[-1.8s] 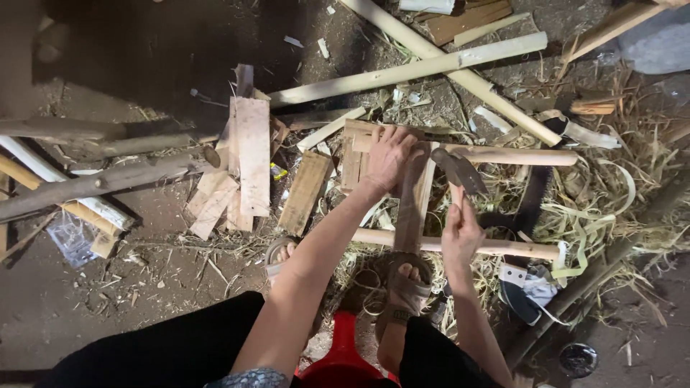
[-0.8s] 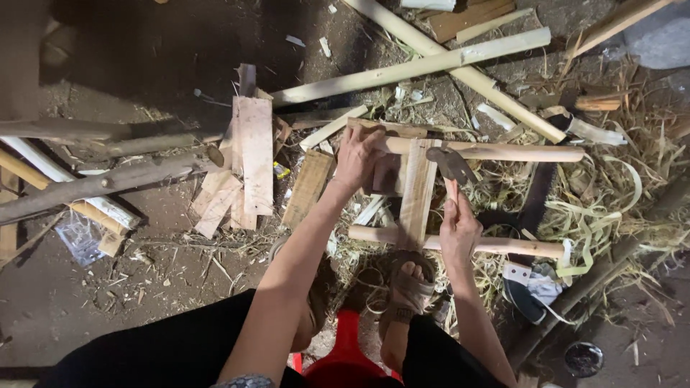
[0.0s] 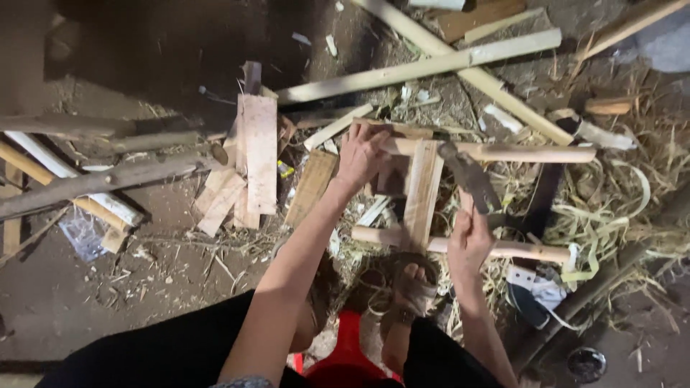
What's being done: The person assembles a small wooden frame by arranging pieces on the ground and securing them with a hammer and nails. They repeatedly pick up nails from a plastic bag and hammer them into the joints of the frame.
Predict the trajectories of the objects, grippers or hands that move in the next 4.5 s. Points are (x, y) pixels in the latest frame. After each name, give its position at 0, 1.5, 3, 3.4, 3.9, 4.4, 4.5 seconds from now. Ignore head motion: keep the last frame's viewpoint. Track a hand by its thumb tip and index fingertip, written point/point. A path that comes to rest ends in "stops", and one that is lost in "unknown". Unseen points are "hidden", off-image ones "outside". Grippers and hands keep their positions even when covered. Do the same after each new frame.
claw hammer: (468, 210) (412, 210) (473, 215) (502, 348) (493, 370) (527, 385) (527, 385)
left hand: (390, 158)/(387, 136) (399, 153)/(400, 145) (402, 155)/(397, 144) (387, 150)/(388, 133) (385, 178)/(383, 161) (352, 190)/(344, 181) (357, 193)/(354, 182)
right hand: (464, 212)/(461, 204) (424, 197)/(411, 202) (454, 205)/(466, 194) (475, 314)/(464, 329) (406, 268)/(407, 264) outside outside

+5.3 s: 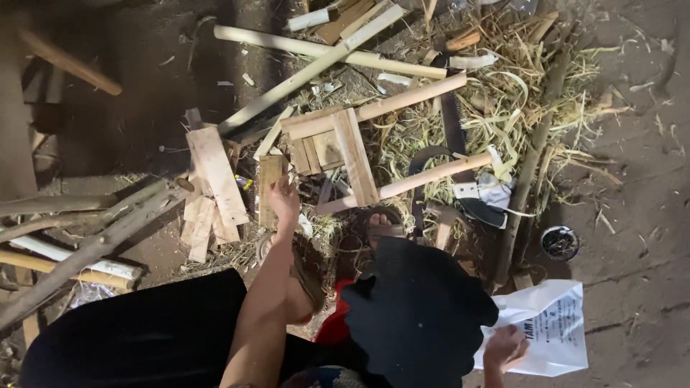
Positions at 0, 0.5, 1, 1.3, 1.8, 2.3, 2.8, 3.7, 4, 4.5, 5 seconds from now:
small metal nail: hidden hidden hidden hidden hidden hidden (394, 170) (353, 135) (337, 103) stops
left hand: (288, 186)/(289, 178) (292, 189)/(289, 183) (290, 188)/(288, 184) (292, 189)/(291, 180) (296, 190)/(294, 182) (293, 185)/(294, 174) (399, 177)/(400, 170) (351, 142)/(353, 133) (340, 107)/(337, 105) (342, 108)/(340, 100) (342, 105)/(341, 101)
right hand: (513, 329)/(512, 330) (508, 347)/(506, 348) unknown

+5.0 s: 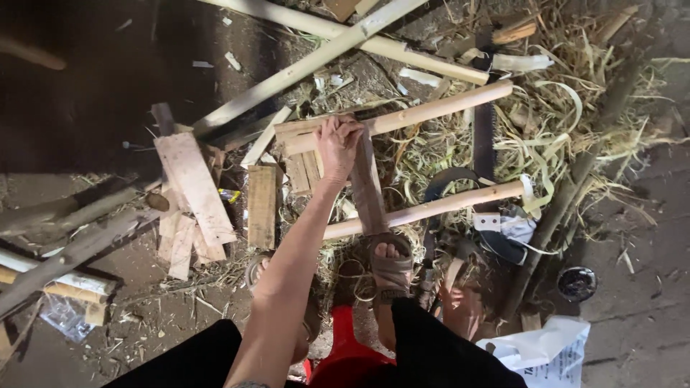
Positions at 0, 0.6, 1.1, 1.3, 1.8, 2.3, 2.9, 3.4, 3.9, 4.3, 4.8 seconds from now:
claw hammer: (450, 280) (489, 300) (459, 238) (425, 197) (406, 174) (412, 176) (410, 176) (415, 178) (415, 181) (409, 177) (411, 171)
right hand: (440, 286)/(459, 288) (474, 299)/(489, 301) (452, 246)/(461, 236) (418, 199)/(420, 185) (400, 173)/(399, 163) (401, 177)/(404, 166) (403, 175)/(406, 165) (403, 175)/(401, 171) (407, 178)/(408, 167) (402, 175)/(403, 164) (402, 166)/(400, 158)

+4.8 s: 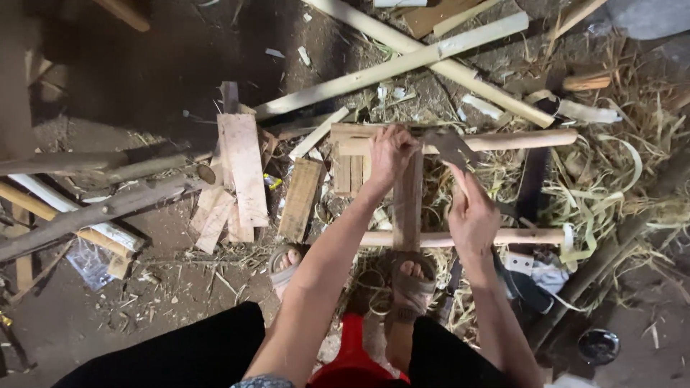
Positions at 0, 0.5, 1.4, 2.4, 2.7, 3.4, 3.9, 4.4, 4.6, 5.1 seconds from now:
claw hammer: (465, 194) (465, 199) (465, 201) (461, 206) (461, 202) (462, 195) (467, 196) (472, 195) (457, 185) (475, 221)
left hand: (417, 150)/(413, 147) (415, 150)/(414, 148) (407, 150)/(410, 142) (417, 149)/(414, 144) (394, 155)/(395, 139) (383, 156)/(382, 145) (379, 157)/(384, 143) (378, 158)/(385, 140) (376, 156)/(383, 141) (413, 152)/(410, 143)
right hand: (458, 187)/(458, 179) (461, 195)/(461, 190) (459, 199)/(460, 195) (456, 201)/(458, 194) (456, 201)/(458, 192) (452, 195)/(455, 179) (458, 190)/(457, 180) (459, 190)/(457, 190) (447, 186)/(447, 175) (468, 218)/(466, 221)

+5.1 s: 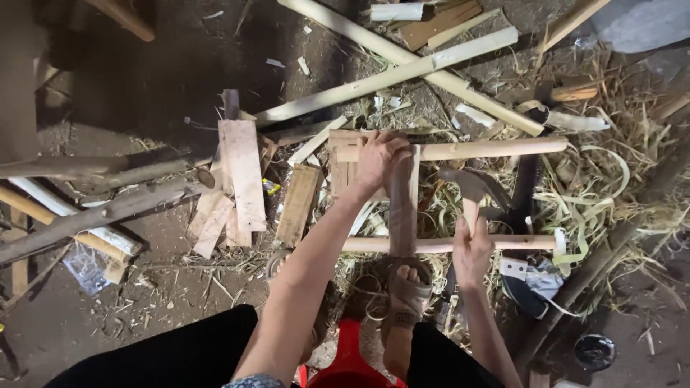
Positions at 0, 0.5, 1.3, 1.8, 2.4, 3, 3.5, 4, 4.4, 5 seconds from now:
claw hammer: (471, 224) (462, 242) (447, 232) (437, 229) stops
left hand: (410, 157)/(407, 148) (408, 155)/(403, 145) (394, 161)/(397, 145) (393, 173)/(397, 138) (363, 197)/(368, 173) (332, 204)/(329, 191) (328, 207)/(328, 197) (347, 228)/(350, 216) (344, 231)/(347, 218) (363, 221)/(367, 213)
right hand: (463, 220)/(462, 223) (457, 242)/(452, 247) (452, 211)/(442, 222) (450, 246)/(459, 238) outside outside outside outside outside (522, 329)/(532, 323)

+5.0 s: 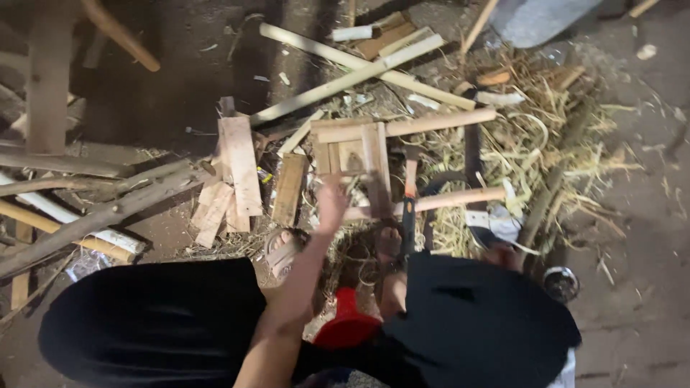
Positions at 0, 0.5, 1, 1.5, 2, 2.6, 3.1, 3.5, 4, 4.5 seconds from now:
claw hammer: (410, 199) (410, 199) (410, 199) (408, 201) (412, 194) (421, 185) (413, 160) stops
small metal nail: hidden (410, 195) (402, 185) (369, 128) (377, 127) (372, 126) stops
left hand: (346, 187)/(348, 180) (404, 202)/(408, 195) (400, 196)/(403, 181) (372, 131)/(370, 129) (377, 128)/(377, 126) (378, 129)/(376, 127) (375, 131)/(374, 130) stops
right hand: (489, 261)/(497, 255) (408, 196)/(416, 189) (405, 187)/(409, 182) (410, 183)/(419, 181) (406, 185)/(411, 186) (415, 179)/(418, 175) (407, 145)/(409, 145) (408, 146)/(409, 143) stops

